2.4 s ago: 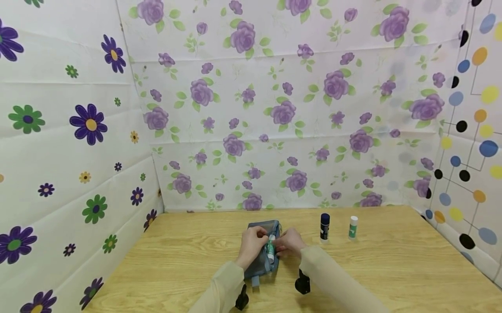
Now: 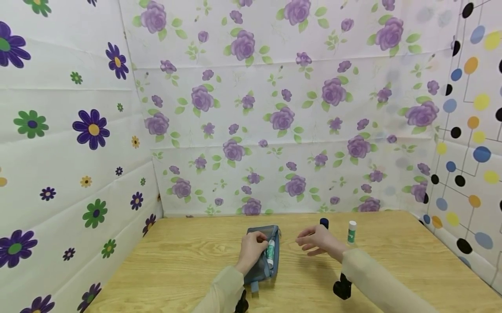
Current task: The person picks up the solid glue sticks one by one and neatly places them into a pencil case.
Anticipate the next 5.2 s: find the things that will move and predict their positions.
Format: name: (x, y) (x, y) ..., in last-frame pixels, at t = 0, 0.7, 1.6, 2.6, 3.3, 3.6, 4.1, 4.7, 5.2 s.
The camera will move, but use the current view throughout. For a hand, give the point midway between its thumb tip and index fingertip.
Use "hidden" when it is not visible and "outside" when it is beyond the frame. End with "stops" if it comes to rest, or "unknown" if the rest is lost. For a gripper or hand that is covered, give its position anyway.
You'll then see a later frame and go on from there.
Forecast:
right hand: (293, 237) (310, 234) (326, 225) (344, 207) (348, 209) (346, 212) (344, 216) (345, 222) (344, 224)

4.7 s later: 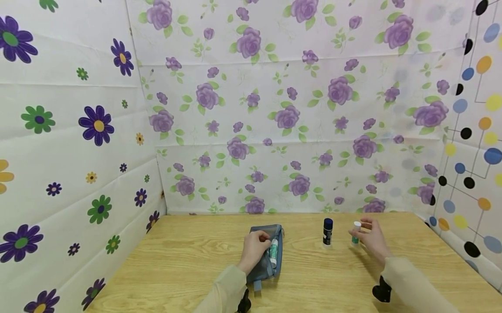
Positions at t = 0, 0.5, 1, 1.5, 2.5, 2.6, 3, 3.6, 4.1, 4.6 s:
green and white glue stick: (356, 233) (356, 233) (356, 233) (356, 233) (355, 229) (356, 228) (358, 224) (354, 220) (351, 217) (346, 215)
right hand: (350, 222) (349, 225) (351, 226) (351, 226) (350, 222) (350, 221) (352, 217) (348, 211) (345, 207) (340, 206)

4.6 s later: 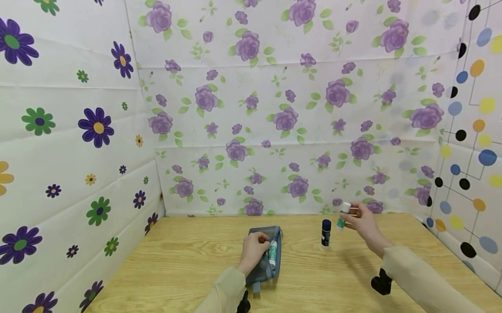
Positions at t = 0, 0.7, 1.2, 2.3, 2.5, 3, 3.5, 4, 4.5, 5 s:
green and white glue stick: (344, 216) (330, 215) (323, 216) (312, 217) (310, 219) (307, 222) (302, 227) (301, 229) (299, 231) (296, 233)
right hand: (338, 207) (325, 207) (318, 208) (307, 209) (305, 210) (302, 213) (298, 218) (296, 220) (294, 222) (292, 224)

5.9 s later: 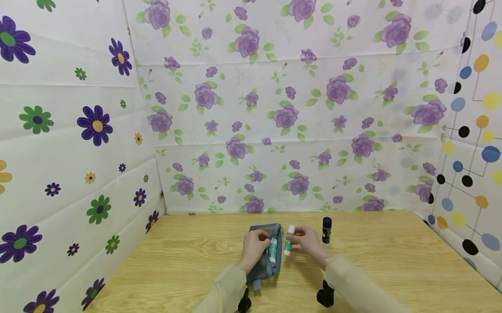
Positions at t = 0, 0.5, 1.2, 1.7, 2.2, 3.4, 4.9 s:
green and white glue stick: (289, 240) (284, 245) (281, 249) (280, 250) (276, 253) (272, 255) (273, 255)
right hand: (284, 231) (279, 236) (275, 240) (275, 243) (274, 245) (272, 250) (293, 242)

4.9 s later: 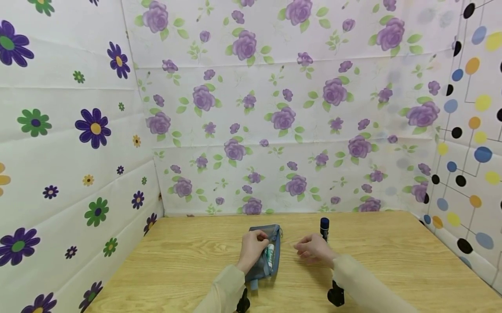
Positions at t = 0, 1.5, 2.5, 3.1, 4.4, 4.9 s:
right hand: (291, 243) (318, 241) (325, 223) (323, 221) (319, 223) (320, 223)

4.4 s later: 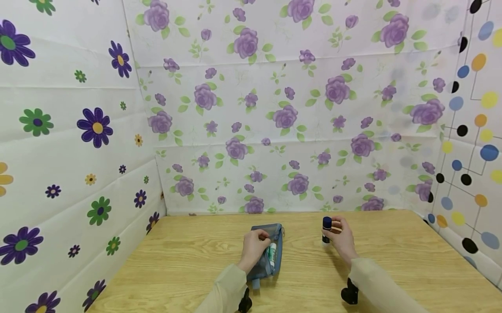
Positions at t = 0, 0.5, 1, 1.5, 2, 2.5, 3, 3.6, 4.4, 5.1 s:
dark blue glue stick: (326, 230) (326, 231) (323, 231) (321, 232) (318, 232) (315, 234) (311, 234) (305, 234) (295, 241) (288, 245)
right hand: (322, 222) (322, 222) (319, 220) (317, 220) (315, 220) (312, 221) (309, 221) (303, 222) (291, 228) (284, 232)

